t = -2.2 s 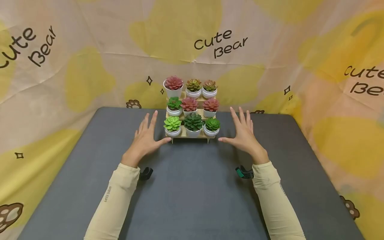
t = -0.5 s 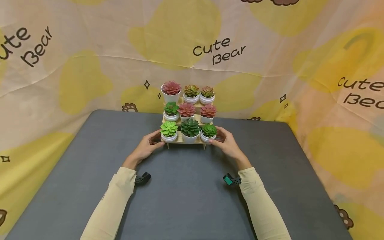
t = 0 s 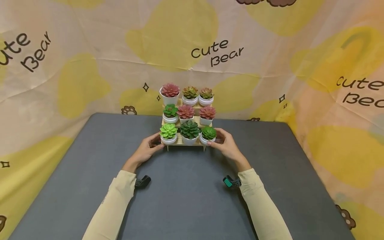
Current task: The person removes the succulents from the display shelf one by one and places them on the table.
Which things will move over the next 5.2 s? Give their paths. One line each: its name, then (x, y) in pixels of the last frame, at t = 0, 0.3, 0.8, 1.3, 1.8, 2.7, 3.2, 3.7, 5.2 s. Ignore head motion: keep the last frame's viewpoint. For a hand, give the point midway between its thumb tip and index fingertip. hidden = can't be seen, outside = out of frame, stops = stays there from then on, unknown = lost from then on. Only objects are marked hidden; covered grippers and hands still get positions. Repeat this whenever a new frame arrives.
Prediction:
small green succulent in round white pot: (208, 135) (209, 136) (223, 131) (228, 136) (228, 139) stops
right hand: (207, 136) (207, 136) (222, 132) (225, 136) (226, 139) (227, 138) (224, 130) (204, 136) (190, 136)

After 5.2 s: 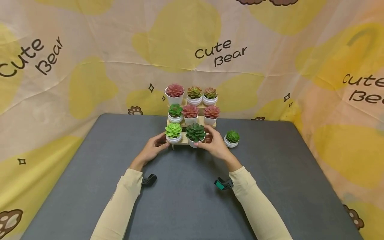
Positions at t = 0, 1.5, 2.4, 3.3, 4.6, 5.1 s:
dark green succulent in tapered white pot: (196, 135) (242, 127) (255, 129) (252, 138) stops
right hand: (194, 135) (244, 128) (255, 130) (252, 137) (248, 128) (232, 132)

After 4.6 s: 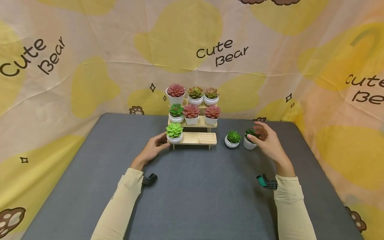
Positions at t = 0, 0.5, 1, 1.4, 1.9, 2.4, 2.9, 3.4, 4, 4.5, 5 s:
lime green succulent in round white pot: (175, 133) (175, 133) (175, 133) (175, 133) (175, 133) (175, 133) (176, 138) (192, 147) (227, 135) (248, 128) (261, 126)
right hand: (249, 128) (233, 133) (206, 138) (186, 135) (173, 134) (173, 134) (173, 138) (189, 148) (224, 136) (245, 130) (259, 127)

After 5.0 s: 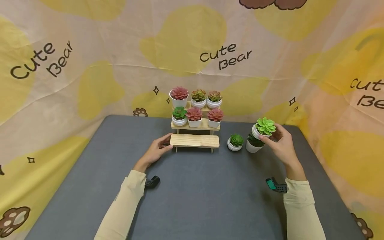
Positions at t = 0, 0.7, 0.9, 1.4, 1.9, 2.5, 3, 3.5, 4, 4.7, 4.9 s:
lime green succulent in round white pot: (264, 129) (281, 130) (282, 133) (278, 139) (276, 142) stops
right hand: (262, 130) (278, 131) (279, 133) (276, 140) (274, 143) (272, 144) (273, 144) (278, 134) (267, 127) (247, 122) (236, 122)

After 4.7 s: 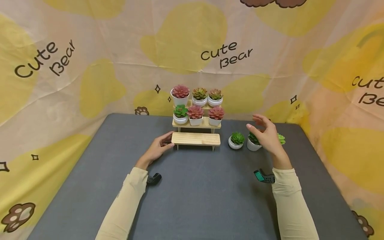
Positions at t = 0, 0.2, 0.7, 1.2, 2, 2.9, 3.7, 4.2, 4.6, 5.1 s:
red succulent in square white pot: (216, 116) (216, 116) (216, 116) (216, 116) (222, 119) (236, 135) (243, 142) (244, 144) (243, 148) (240, 153)
right hand: (248, 120) (237, 120) (219, 116) (217, 114) (221, 120) (236, 135) (242, 143) (243, 145) (243, 148) (240, 153)

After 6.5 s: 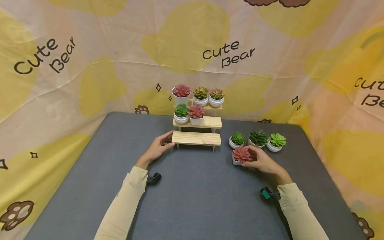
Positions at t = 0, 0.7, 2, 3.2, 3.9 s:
right hand: (239, 157) (246, 151) (215, 120) (197, 115) (200, 117)

